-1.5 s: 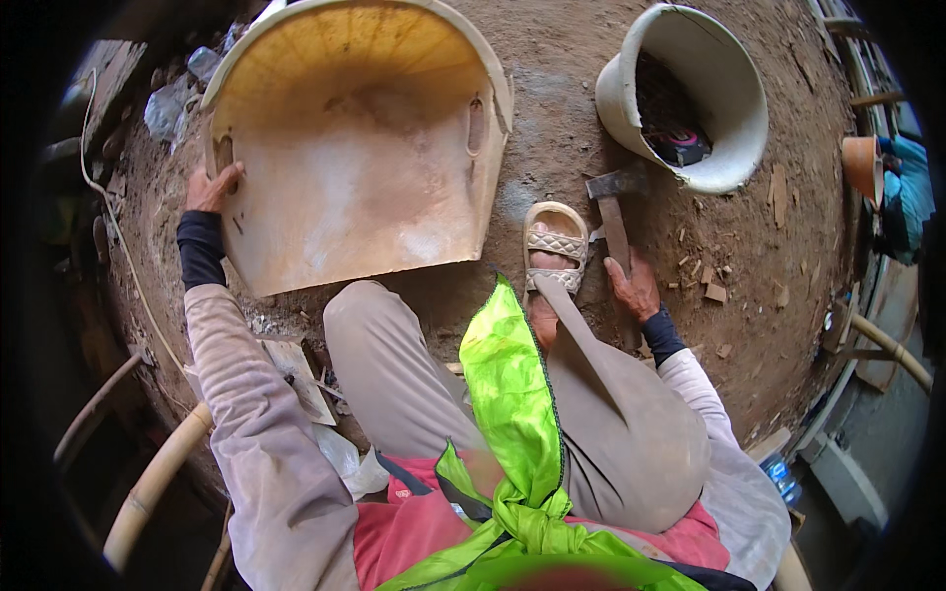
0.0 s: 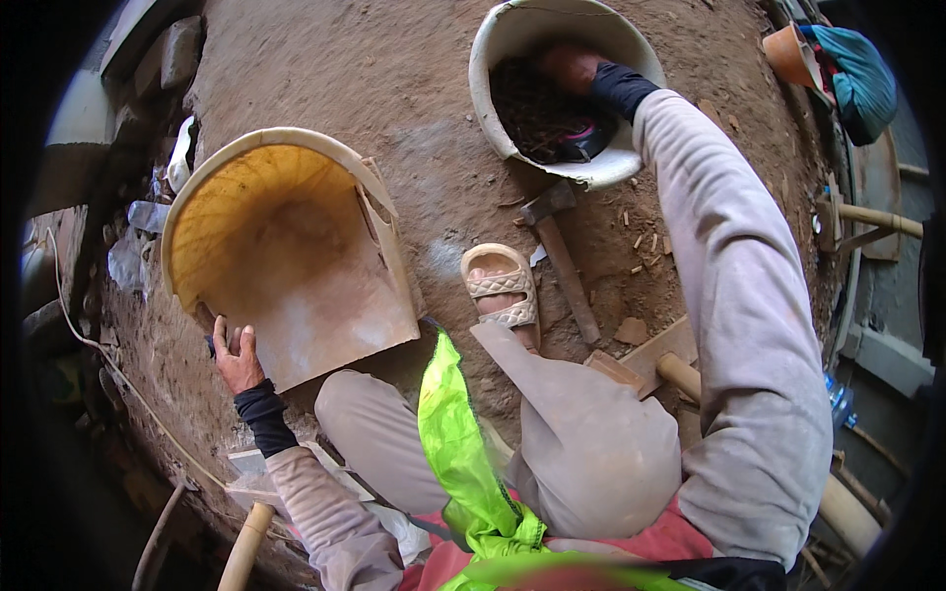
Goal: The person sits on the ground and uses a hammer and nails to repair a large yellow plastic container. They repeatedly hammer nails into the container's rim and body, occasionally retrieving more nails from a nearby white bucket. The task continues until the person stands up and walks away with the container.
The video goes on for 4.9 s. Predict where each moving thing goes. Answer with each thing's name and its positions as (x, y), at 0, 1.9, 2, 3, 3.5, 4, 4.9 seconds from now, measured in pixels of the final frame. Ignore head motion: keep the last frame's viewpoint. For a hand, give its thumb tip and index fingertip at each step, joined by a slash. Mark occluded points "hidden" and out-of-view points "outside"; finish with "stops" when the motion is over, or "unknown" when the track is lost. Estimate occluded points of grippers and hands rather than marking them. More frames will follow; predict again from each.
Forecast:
large yellow plastic container: (288, 259) (308, 286) (304, 283) (308, 271) (305, 274) (289, 288) (288, 293)
hatchet with wooden handle: (559, 254) (543, 261) (530, 257) (369, 190) (415, 173) (418, 178) (438, 204)
small metal nail: hidden hidden hidden hidden (365, 207) (349, 235) hidden
left hand: (242, 332)/(220, 320) (366, 217)/(367, 215) (367, 214)/(367, 212) (374, 206)/(373, 206) (309, 247)/(282, 251) (189, 337)/(171, 317) (184, 315)/(152, 290)
right hand: (543, 67)/(530, 63) (551, 302)/(562, 279) (544, 304)/(552, 277) (428, 220)/(401, 197) (463, 210)/(457, 190) (463, 215)/(454, 187) (439, 251)/(430, 212)

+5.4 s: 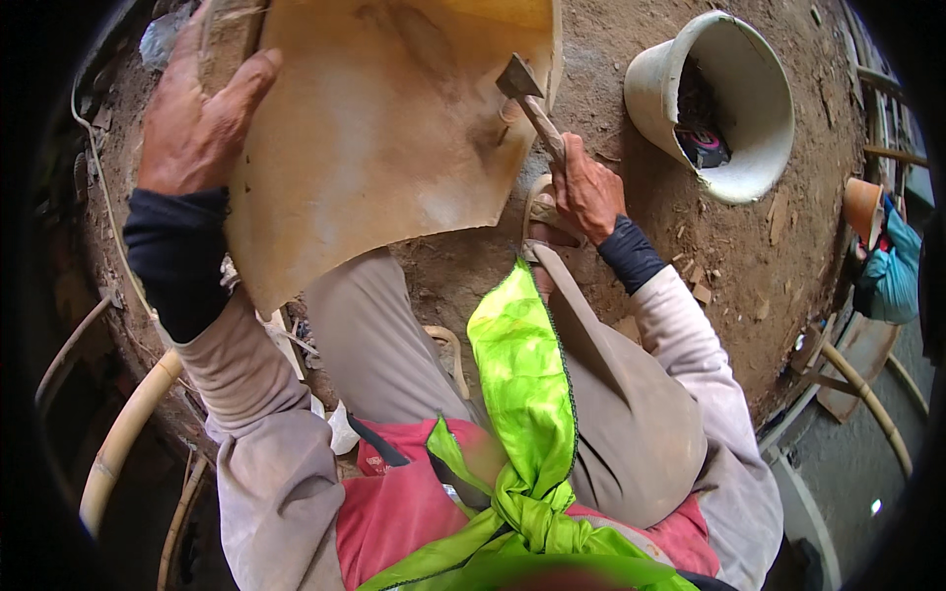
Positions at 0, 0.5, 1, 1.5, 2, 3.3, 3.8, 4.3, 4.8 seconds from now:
large yellow plastic container: (387, 103) (381, 110) (380, 119) (384, 123) (366, 103) (397, 65) (396, 72) (381, 27) (404, 13)
hatchet with wooden handle: (540, 118) (544, 100) (560, 103) (572, 88) (592, 148) (470, 44) (434, 33) outside (406, 16)
left hand: (255, 58)/(227, 9) (251, 55)/(217, 11) (258, 60)/(229, 14) (318, 64)/outside (223, 94)/(186, 86) (253, 182)/(276, 129) (279, 179)/(301, 135) (280, 96)/(322, 60) (288, 78)/(333, 45)
right hand: (557, 167)/(565, 138) (551, 156)/(566, 123) (565, 165)/(581, 125) (575, 152)/(589, 112) (589, 199)/(604, 175) (517, 167)/(519, 95) (473, 171)/(474, 93) (477, 126)/(483, 37) (487, 121)/(495, 45)

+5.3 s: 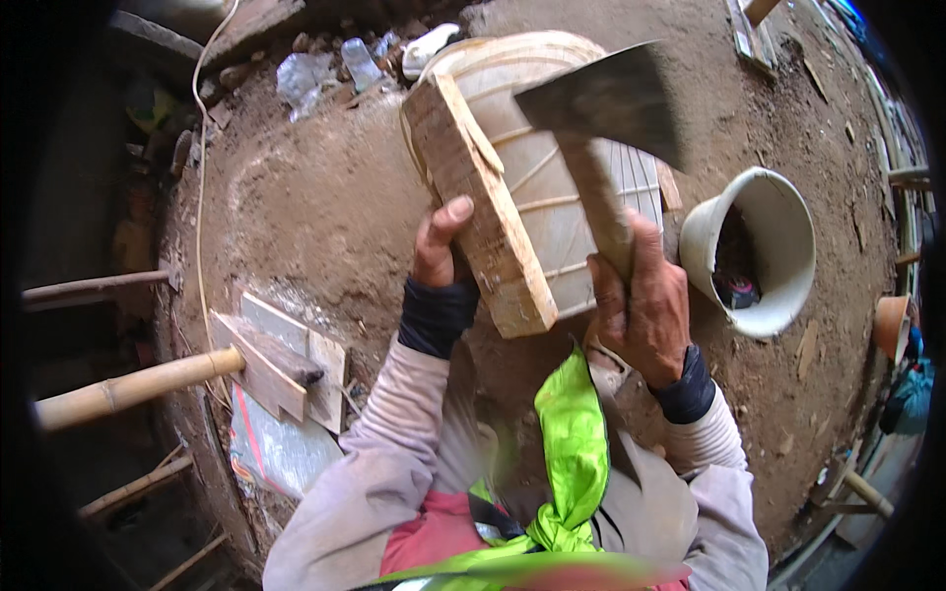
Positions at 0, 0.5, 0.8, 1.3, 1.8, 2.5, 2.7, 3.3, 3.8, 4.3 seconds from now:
large yellow plastic container: (535, 177) (565, 178) (569, 180) (576, 110) (541, 194) (535, 200) (548, 190) (567, 181) stops
hatchet with wooden handle: (594, 177) (549, 180) (553, 188) (682, 288) (627, 309) (653, 324) stops
left hand: (460, 199)/(487, 180) (467, 197)/(493, 177) (465, 204)/(477, 178) (554, 228)/(552, 172) (536, 277)/(551, 258) (539, 288)/(557, 254) (532, 287)/(550, 256) (525, 290)/(545, 248) stops
right hand: (593, 271)/(612, 219) (583, 268)/(598, 220) (588, 275)/(599, 227) (662, 330)/(672, 315) (630, 341)/(642, 331) (648, 287)/(646, 270) (770, 250)/(769, 238) (732, 250)/(731, 240) (745, 265)/(746, 263) (727, 229)/(723, 222)

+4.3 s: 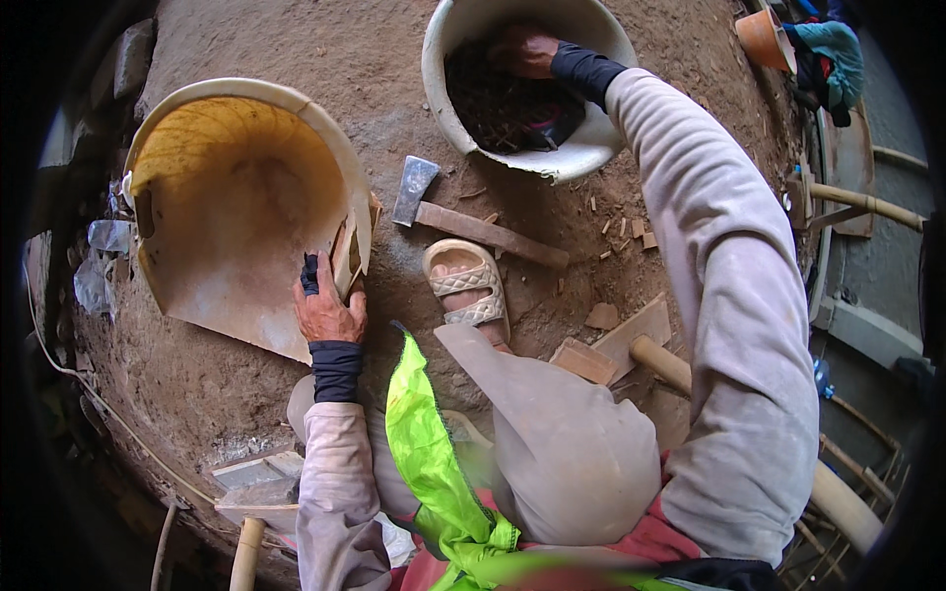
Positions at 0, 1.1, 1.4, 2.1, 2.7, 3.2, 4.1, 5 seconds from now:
large yellow plastic container: (248, 214) (248, 214) (248, 214) (248, 214) (248, 214) (248, 214) (235, 233) (276, 248)
hatchet with wooden handle: (473, 229) (473, 229) (473, 229) (473, 229) (473, 229) (473, 229) (473, 229) (458, 209)
small metal nail: hidden hidden hidden hidden hidden hidden (484, 110) (307, 269)
left hand: (350, 292)/(321, 251) (346, 294)/(322, 257) (347, 295)/(321, 258) (347, 296)/(321, 258) (348, 292)/(320, 258) (344, 295)/(315, 260) (367, 282)/(346, 254) (331, 237)/(332, 236)
right hand: (498, 61)/(490, 56) (534, 57)/(527, 53) (481, 63)/(483, 54) (522, 53)/(524, 57) (547, 79)/(549, 81) (498, 52)/(492, 43) (508, 72)/(494, 71) (483, 232)/(492, 211)

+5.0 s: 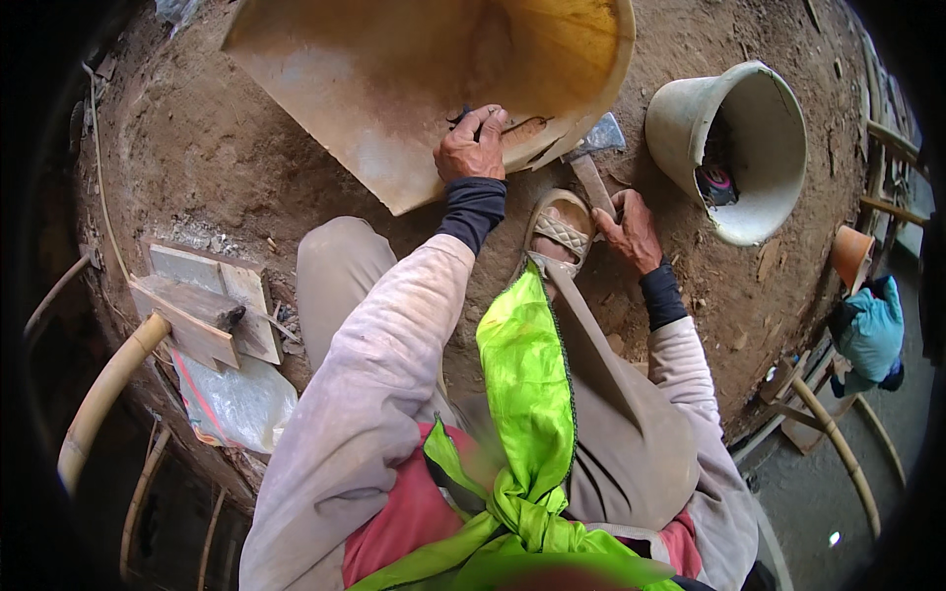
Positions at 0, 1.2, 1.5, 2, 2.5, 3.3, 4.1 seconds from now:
large yellow plastic container: (443, 74) (441, 79) (444, 75) (443, 80) (456, 71) (437, 74) (419, 73)
hatchet with wooden handle: (594, 180) (540, 63) (533, 97) (527, 34) (585, 134) (591, 133) (581, 128)
small metal nail: (461, 115) (498, 104) (498, 104) (499, 105) (511, 115) hidden hidden
left hand: (500, 110)/(494, 110) (506, 114)/(499, 122) (504, 115)/(499, 123) (511, 116)/(502, 122) (445, 99)/(403, 89) (298, 109)/(291, 127) (307, 101)/(278, 110)
right hand: (599, 214)/(615, 204) (584, 116)/(592, 89) (582, 128)/(589, 105) (575, 93)/(584, 72) (618, 195)/(630, 174) (598, 195)/(615, 175) (608, 181)/(618, 168)

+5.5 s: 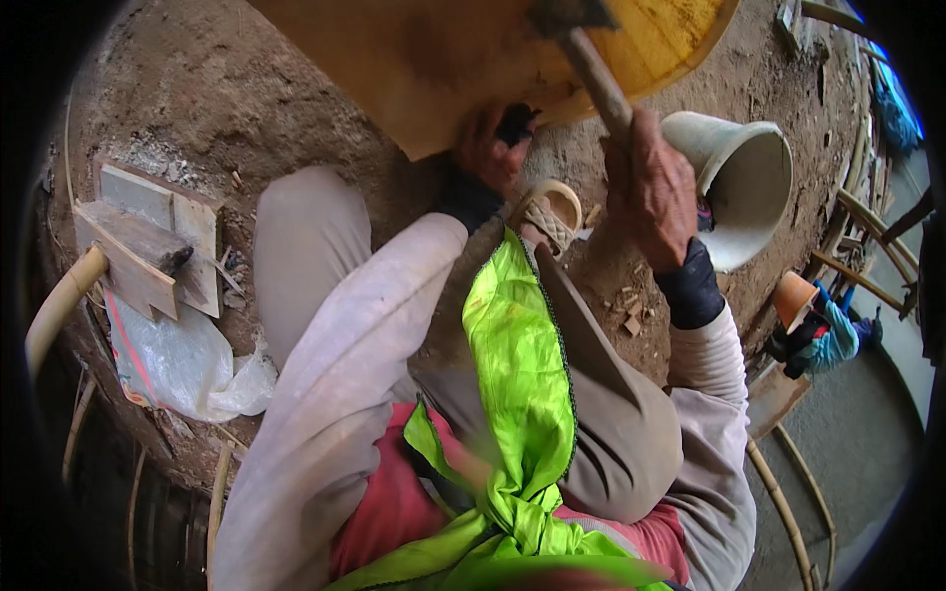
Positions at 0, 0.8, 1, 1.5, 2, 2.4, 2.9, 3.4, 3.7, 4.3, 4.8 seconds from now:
hatchet with wooden handle: (593, 71) (615, 83) (573, 96) (599, 108) (597, 144) (625, 75) (643, 62) (577, 100) (580, 103) (630, 51) (586, 110)
right hand: (608, 148)/(627, 136) (608, 153)/(631, 131) (597, 158)/(609, 130) (588, 157)/(608, 136) (577, 165)/(592, 144) (613, 142)/(635, 129) (623, 139)/(646, 122) (601, 157)/(616, 142) (602, 160)/(617, 143) (623, 131)/(644, 114) (612, 165)/(631, 151)

